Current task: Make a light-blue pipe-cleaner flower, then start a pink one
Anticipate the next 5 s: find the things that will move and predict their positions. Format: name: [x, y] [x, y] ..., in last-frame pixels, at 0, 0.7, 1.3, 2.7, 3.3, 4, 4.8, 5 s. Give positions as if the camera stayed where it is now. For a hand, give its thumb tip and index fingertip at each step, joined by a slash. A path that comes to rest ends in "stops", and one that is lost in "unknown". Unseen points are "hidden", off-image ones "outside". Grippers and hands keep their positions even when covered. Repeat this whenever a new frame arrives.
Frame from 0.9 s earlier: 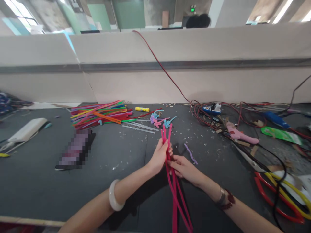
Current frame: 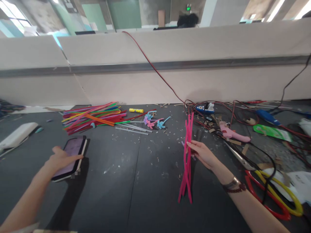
bunch of pink pipe cleaners: [187, 157] [195, 160] [184, 177] [191, 151] stops
single pink pipe cleaner: hidden hidden hidden [150, 193] [147, 180] [172, 190] [177, 189] [176, 190]
right hand: [187, 144]/[186, 149] [192, 145]/[187, 145] [178, 159]/[174, 160] [177, 154]/[170, 151] [180, 159]/[177, 158] [179, 160]/[177, 159] [177, 161]/[176, 160] [178, 161]/[173, 157]

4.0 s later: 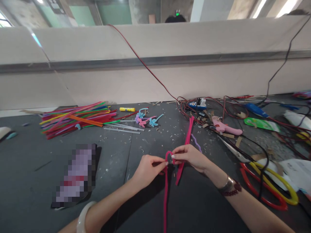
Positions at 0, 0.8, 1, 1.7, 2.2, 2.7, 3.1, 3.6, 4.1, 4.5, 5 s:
single pink pipe cleaner: [166, 191] [171, 190] [170, 191] [168, 193] [165, 188] [160, 189] [160, 189] [156, 190] [160, 192] [158, 191] [161, 192]
left hand: [169, 163]/[171, 168] [169, 165]/[171, 169] [170, 168]/[170, 174] [171, 174]/[171, 179] [170, 169]/[168, 172] [166, 164]/[167, 164] [165, 159]/[167, 163] [164, 157]/[165, 160] [168, 162]/[169, 165] [167, 163]/[168, 165] [168, 165]/[168, 164]
right hand: [173, 157]/[171, 157] [170, 159]/[169, 158] [171, 158]/[165, 155] [170, 163]/[169, 163] [170, 159]/[169, 162] [169, 153]/[167, 159] [169, 152]/[167, 159] [170, 155]/[169, 161] [169, 155]/[168, 161] [170, 154]/[169, 160] [170, 153]/[169, 158]

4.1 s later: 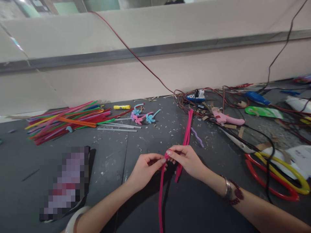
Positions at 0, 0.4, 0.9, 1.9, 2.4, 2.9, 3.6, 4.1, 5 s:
single pink pipe cleaner: [160, 194] [158, 194] [161, 195] [154, 196] [150, 126] [152, 128] [138, 134] [142, 130] [135, 144]
left hand: [167, 160]/[169, 164] [166, 161]/[168, 163] [167, 163]/[168, 162] [163, 166]/[169, 164] [161, 156]/[163, 155] [162, 155]/[162, 155] [160, 153]/[161, 155] [161, 154]/[160, 156] [157, 164]/[163, 162]
right hand: [168, 152]/[167, 160] [169, 152]/[168, 158] [169, 150]/[168, 155] [166, 155]/[166, 160] [164, 161]/[164, 167] [163, 163]/[164, 168] [164, 162]/[165, 165] [164, 162]/[166, 167] [172, 153]/[165, 153]

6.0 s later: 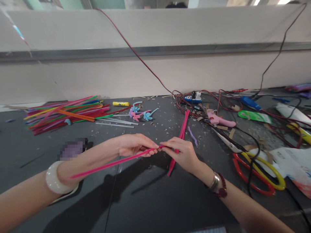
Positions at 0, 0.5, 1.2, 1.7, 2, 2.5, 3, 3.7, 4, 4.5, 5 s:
single pink pipe cleaner: [119, 162] [135, 175] [167, 187] [163, 185] [160, 187] [154, 188] [161, 153] [160, 152] [160, 153] [150, 163] [148, 164]
right hand: [164, 149]/[160, 147] [166, 146]/[161, 147] [164, 146]/[161, 145] [163, 147]/[162, 149] [162, 149]/[160, 148] [165, 151]/[164, 154] [165, 152]/[162, 154] [166, 153]/[163, 153] [165, 152]/[164, 154] [165, 151]/[161, 152] [163, 150]/[161, 152]

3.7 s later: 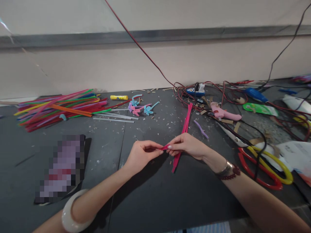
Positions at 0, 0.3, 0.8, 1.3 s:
single pink pipe cleaner: [163, 148] [163, 148] [152, 160] [151, 161]

